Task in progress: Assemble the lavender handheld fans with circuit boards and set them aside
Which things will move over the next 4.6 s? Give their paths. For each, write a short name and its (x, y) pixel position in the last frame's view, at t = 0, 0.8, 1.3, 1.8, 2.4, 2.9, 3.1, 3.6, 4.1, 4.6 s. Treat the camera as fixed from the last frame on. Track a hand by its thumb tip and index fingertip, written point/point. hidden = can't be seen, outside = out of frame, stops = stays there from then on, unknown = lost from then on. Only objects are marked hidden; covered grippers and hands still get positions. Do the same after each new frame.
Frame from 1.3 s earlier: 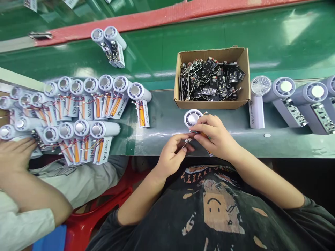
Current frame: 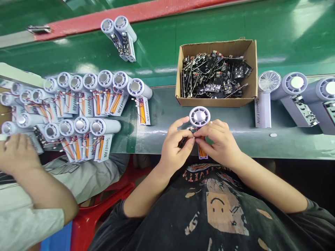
black circuit board: (187, 135) (189, 136) (192, 136) (192, 140) (186, 138) (185, 142) (189, 142) (190, 137) (191, 139) (192, 140)
left hand: (192, 138)/(194, 139) (194, 137)/(194, 138) (192, 138)/(195, 130) (192, 142)/(201, 129) (188, 141)/(190, 131) (189, 144)/(192, 134) (194, 143)/(195, 142) (191, 140)/(191, 130) (193, 140)/(197, 133) (194, 144)/(196, 136)
right hand: (198, 137)/(194, 137) (200, 135)/(198, 141) (201, 131)/(204, 141) (203, 130)/(207, 140) (211, 132)/(204, 129) (201, 138)/(198, 139) (199, 139)/(198, 144) (203, 134)/(203, 140) (202, 133)/(204, 143) (199, 133)/(201, 141)

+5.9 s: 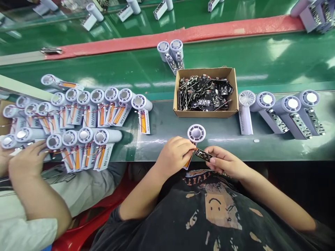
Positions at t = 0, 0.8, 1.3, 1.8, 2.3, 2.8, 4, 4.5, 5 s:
lavender fan with open handle: (193, 143) (192, 146) (193, 146) (193, 146) (192, 146) (190, 149) (197, 153) (197, 155) (200, 156)
left hand: (192, 148)/(196, 149) (187, 157)/(192, 149) (187, 160)/(191, 155) (188, 160)/(193, 155) (187, 158)/(193, 151) (178, 151)/(186, 145) (191, 155)/(187, 143) (193, 155)/(188, 144) (194, 157)/(191, 144)
right hand: (209, 159)/(205, 158) (208, 156)/(206, 154) (204, 159)/(206, 165) (204, 158)/(204, 162) (200, 156)/(204, 162) (198, 158)/(204, 164) (209, 158)/(206, 157) (207, 157)/(201, 153) (208, 161)/(200, 154)

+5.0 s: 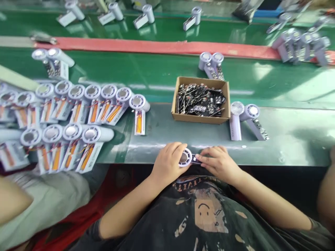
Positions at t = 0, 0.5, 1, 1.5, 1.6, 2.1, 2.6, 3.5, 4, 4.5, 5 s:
lavender fan with open handle: (193, 158) (192, 157) (197, 158) (193, 156) (192, 155) (192, 156) (192, 157) (195, 146) (193, 149) (183, 147) (192, 144)
black circuit board: (198, 160) (196, 158) (204, 160) (196, 157) (196, 156) (195, 157) (200, 159) (196, 158) (191, 160) (182, 160) (191, 156)
lavender fan with fitted board: (255, 120) (255, 120) (255, 120) (255, 120) (255, 120) (255, 120) (255, 120) (255, 120) (255, 120) (252, 119) (265, 128)
left hand: (186, 160)/(185, 147) (188, 156)/(190, 142) (195, 158)/(196, 155) (193, 159)/(198, 151) (189, 160)/(196, 144) (187, 160)/(193, 142) (183, 161)/(183, 143) (197, 163)/(195, 143) (196, 164)/(193, 146) (186, 164)/(185, 147) (197, 158)/(194, 143)
right hand: (200, 164)/(192, 157) (195, 168)/(193, 148) (212, 166)/(211, 158) (200, 162)/(197, 156) (200, 160)/(196, 155) (200, 160)/(197, 155) (202, 163)/(201, 153) (196, 159)/(189, 145) (197, 159)/(190, 144) (249, 131)/(256, 121) (253, 135)/(251, 131)

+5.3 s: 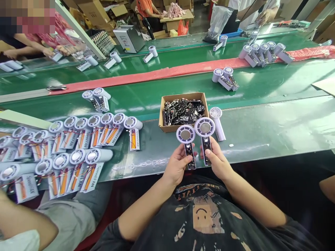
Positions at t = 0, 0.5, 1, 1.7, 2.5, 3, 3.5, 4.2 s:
lavender fan with open handle: (187, 144) (186, 145) (190, 141) (196, 141) (193, 143) (190, 147) (188, 147) (257, 119)
black circuit board: (189, 155) (189, 156) (193, 153) (201, 152) (197, 154) (196, 158) (193, 152) (263, 126)
lavender fan with fitted board: (206, 138) (203, 141) (210, 139) (219, 138) (213, 142) (206, 143) (198, 137) (202, 142)
left hand: (193, 156)/(189, 143) (193, 157)/(188, 144) (198, 153)/(191, 141) (208, 152)/(200, 140) (203, 157)/(197, 144) (200, 159)/(191, 148) (187, 157)/(189, 162) (167, 160)/(169, 155)
right hand: (205, 150)/(202, 136) (202, 153)/(200, 138) (208, 151)/(205, 137) (220, 151)/(213, 137) (213, 156)/(209, 140) (203, 160)/(203, 142) (194, 159)/(202, 137) (204, 164)/(206, 148)

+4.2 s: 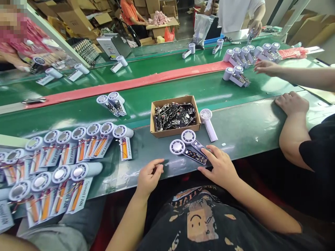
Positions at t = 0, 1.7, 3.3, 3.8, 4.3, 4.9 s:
lavender fan with fitted board: (195, 144) hidden (257, 117) stops
lavender fan with front grille: (208, 123) (208, 123) (224, 120) (277, 112) (275, 112) (273, 112)
lavender fan with open handle: (124, 140) (137, 142) (180, 156) (180, 157) (180, 157) (172, 150)
left hand: (161, 165)/(164, 161) (141, 155)/(139, 151) (170, 165)/(166, 149) unknown
right hand: (200, 166)/(200, 150) (202, 152)/(198, 139) (225, 129)/(228, 120) (280, 112)/(286, 108) unknown

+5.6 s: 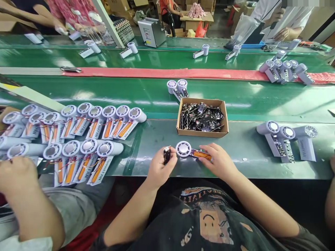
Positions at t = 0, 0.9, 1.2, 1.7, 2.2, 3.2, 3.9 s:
black circuit board: (167, 155) (190, 161) (187, 163) (182, 161) (176, 160) (186, 164) (187, 164)
left hand: (177, 156)/(177, 153) (191, 161)/(191, 159) (190, 163)/(190, 162) (191, 162)/(189, 162) (181, 161)/(182, 157) (183, 167)/(189, 158) (183, 167)/(190, 158)
right hand: (202, 155)/(199, 151) (201, 161)/(199, 158) (279, 148)/(291, 138) (196, 165)/(190, 161) (193, 160)/(190, 162) (194, 159)/(195, 166) (194, 159)/(195, 166)

